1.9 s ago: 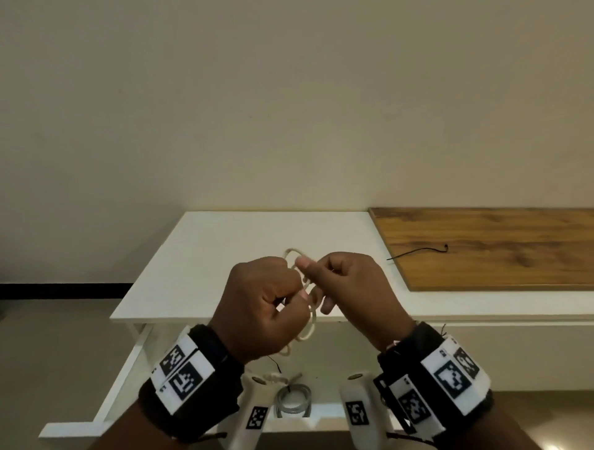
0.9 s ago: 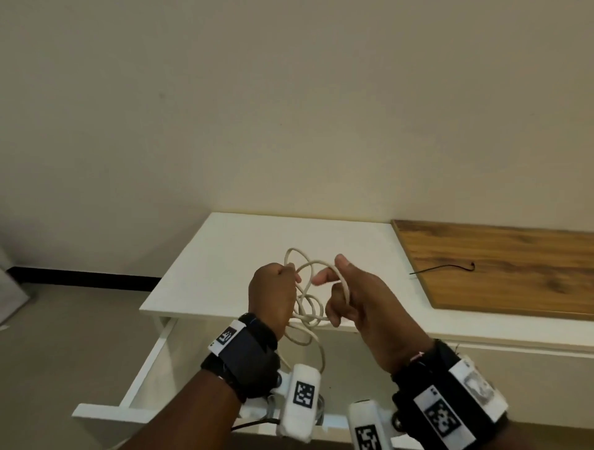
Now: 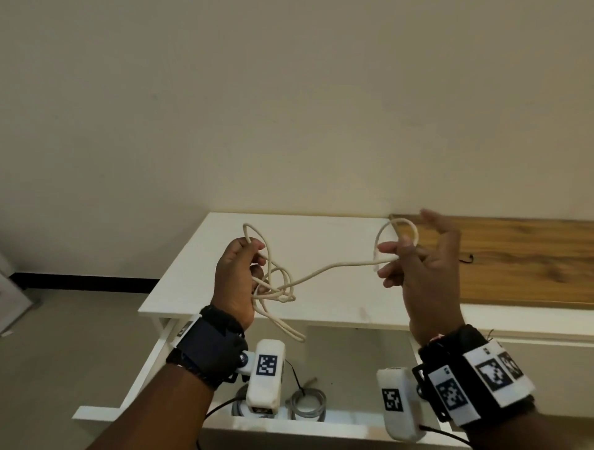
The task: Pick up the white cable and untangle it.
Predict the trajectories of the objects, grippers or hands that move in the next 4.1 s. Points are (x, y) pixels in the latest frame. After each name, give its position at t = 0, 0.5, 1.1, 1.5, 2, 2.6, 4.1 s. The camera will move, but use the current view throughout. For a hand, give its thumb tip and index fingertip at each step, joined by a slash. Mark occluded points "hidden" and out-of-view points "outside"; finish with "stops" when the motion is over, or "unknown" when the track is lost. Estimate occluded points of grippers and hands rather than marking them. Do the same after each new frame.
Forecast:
white cable: (288, 283) (306, 295) (329, 286) (336, 287) (339, 279) (337, 284) (296, 280)
left hand: (256, 244)/(262, 250) (290, 249)/(305, 258) (317, 284)/(325, 289) (323, 283)/(322, 292) (322, 274)/(323, 236) (321, 261)/(335, 272) (269, 248)/(278, 253)
right hand: (409, 235)/(415, 216) (379, 236)/(369, 252) (415, 237)/(407, 239) (402, 241)/(396, 243) (392, 254)/(382, 261) (364, 268)/(353, 268) (356, 245)/(331, 272)

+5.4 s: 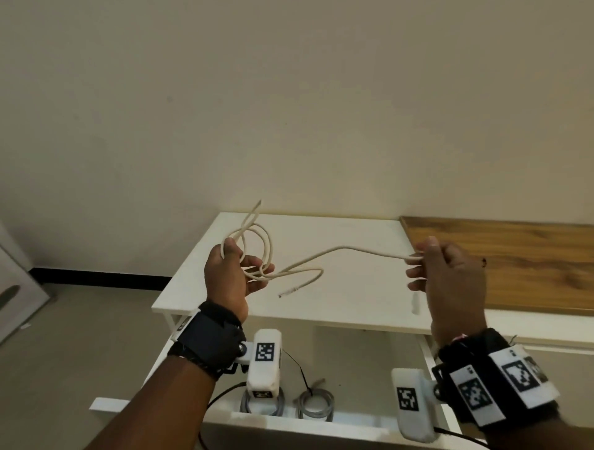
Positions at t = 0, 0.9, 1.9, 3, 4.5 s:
white cable: (272, 269) (309, 281) (296, 271) (324, 272) (293, 277)
left hand: (228, 242)/(241, 252) (279, 243)/(285, 259) (261, 230)/(269, 245) (301, 255)/(311, 260) (267, 268)/(279, 266)
right hand: (433, 238)/(417, 245) (393, 268)/(373, 262) (360, 301)/(347, 295) (327, 329)/(328, 346) (391, 234)/(361, 258)

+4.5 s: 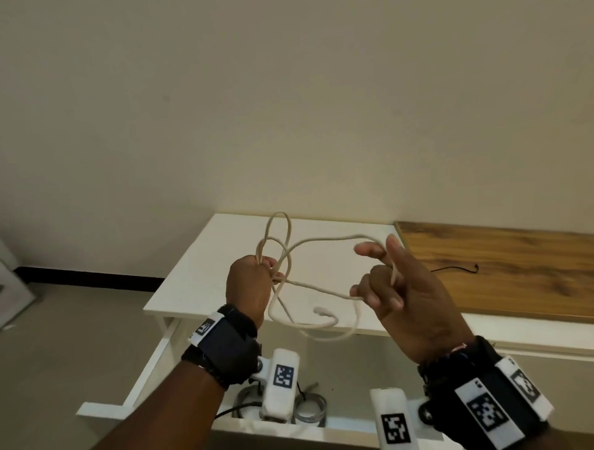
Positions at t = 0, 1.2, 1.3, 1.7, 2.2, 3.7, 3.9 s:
white cable: (291, 280) (290, 270) (291, 263) (289, 276) (308, 306) (297, 275) (308, 288)
left hand: (263, 271)/(276, 269) (256, 266)/(265, 269) (254, 266)/(265, 266) (253, 261)/(267, 260) (285, 261)/(298, 268) (196, 244)/(205, 243) (240, 227)/(245, 238)
right hand: (390, 240)/(360, 263) (394, 238)/(381, 263) (430, 231)/(405, 249) (382, 276)/(377, 267) (323, 288)/(336, 297) (541, 259)/(532, 250) (465, 234)/(473, 229)

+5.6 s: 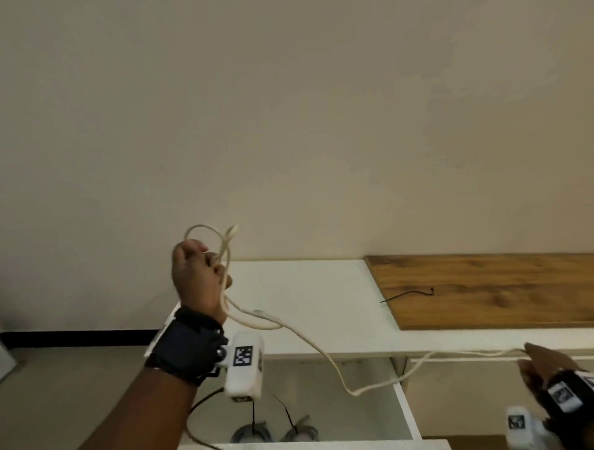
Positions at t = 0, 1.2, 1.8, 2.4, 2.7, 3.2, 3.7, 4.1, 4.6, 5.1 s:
white cable: (283, 325) (337, 277) (319, 224) (333, 203) (327, 219) (304, 264) (300, 284) (310, 304) (300, 298) (268, 315)
left hand: (201, 254)/(204, 252) (334, 211)/(328, 249) (228, 245)/(230, 257) (190, 247)/(195, 259) (311, 261)/(307, 250) (286, 273)/(302, 284) (292, 295)/(277, 300) (310, 310)/(303, 307) (297, 288)/(315, 312) (239, 282)/(237, 299)
right hand: (536, 350)/(530, 358) (373, 215)/(370, 227) (439, 213)/(453, 217) (487, 160)/(487, 176) (422, 154)/(424, 164) (373, 250)/(373, 252) (335, 300)/(335, 298) (318, 301)/(321, 299) (310, 299)/(315, 307) (305, 297)/(311, 321)

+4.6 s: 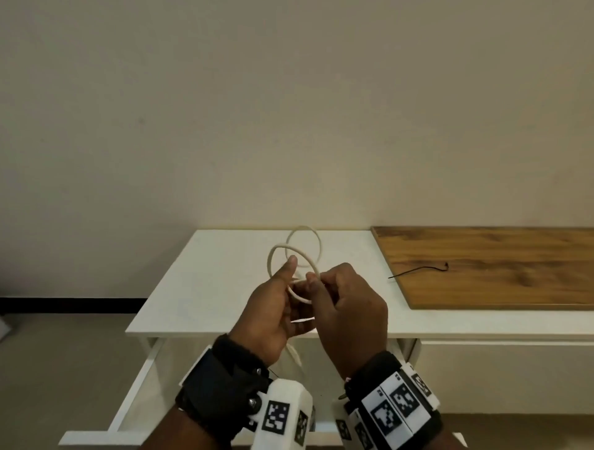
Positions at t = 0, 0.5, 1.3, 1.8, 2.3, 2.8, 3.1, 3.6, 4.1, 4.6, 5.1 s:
white cable: (299, 274) (260, 294) (308, 260) (333, 226) (298, 298) (285, 288) (307, 320) (370, 319) (397, 334) outside outside
left hand: (295, 262)/(317, 290) (226, 253)/(225, 273) (248, 263)/(252, 284) (251, 268)/(251, 293) (238, 267)/(242, 290) (247, 262)/(251, 283) (198, 261)/(211, 270) (244, 233)/(244, 260) (364, 257)/(377, 248) (326, 158)/(321, 194) (231, 200)/(213, 229)
right hand: (311, 276)/(316, 286) (304, 275)/(312, 304) (291, 288)/(299, 274) (478, 212)/(458, 216) (373, 247)/(379, 239) (339, 279)/(329, 281) (464, 218)/(449, 218) (591, 243)/(593, 263) (458, 261)/(443, 205) outside unknown

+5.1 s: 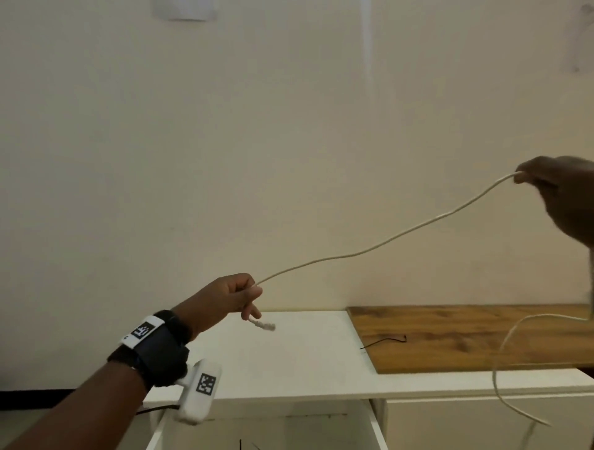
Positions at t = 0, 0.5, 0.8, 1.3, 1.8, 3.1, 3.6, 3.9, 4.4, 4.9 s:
white cable: (436, 219) (379, 388) (353, 390) (342, 261) (327, 253) (333, 229) (278, 245) (268, 256) (282, 255) (316, 209)
left hand: (262, 288)/(248, 303) (287, 278)/(299, 290) (352, 287)/(353, 300) (274, 254)/(281, 261) (138, 254)/(150, 261) (324, 230)/(313, 250) (115, 237)/(110, 255) (115, 254)/(112, 271) (264, 174)/(269, 192) (289, 197)/(268, 213)
right hand: (521, 177)/(516, 176) (505, 296)/(489, 297) (360, 300)/(350, 294) (350, 260)/(351, 279) (435, 250)/(435, 261) (354, 227)/(341, 233) (428, 247)/(422, 258) (411, 225)/(401, 238) (310, 185)/(303, 194) (352, 213)/(347, 227)

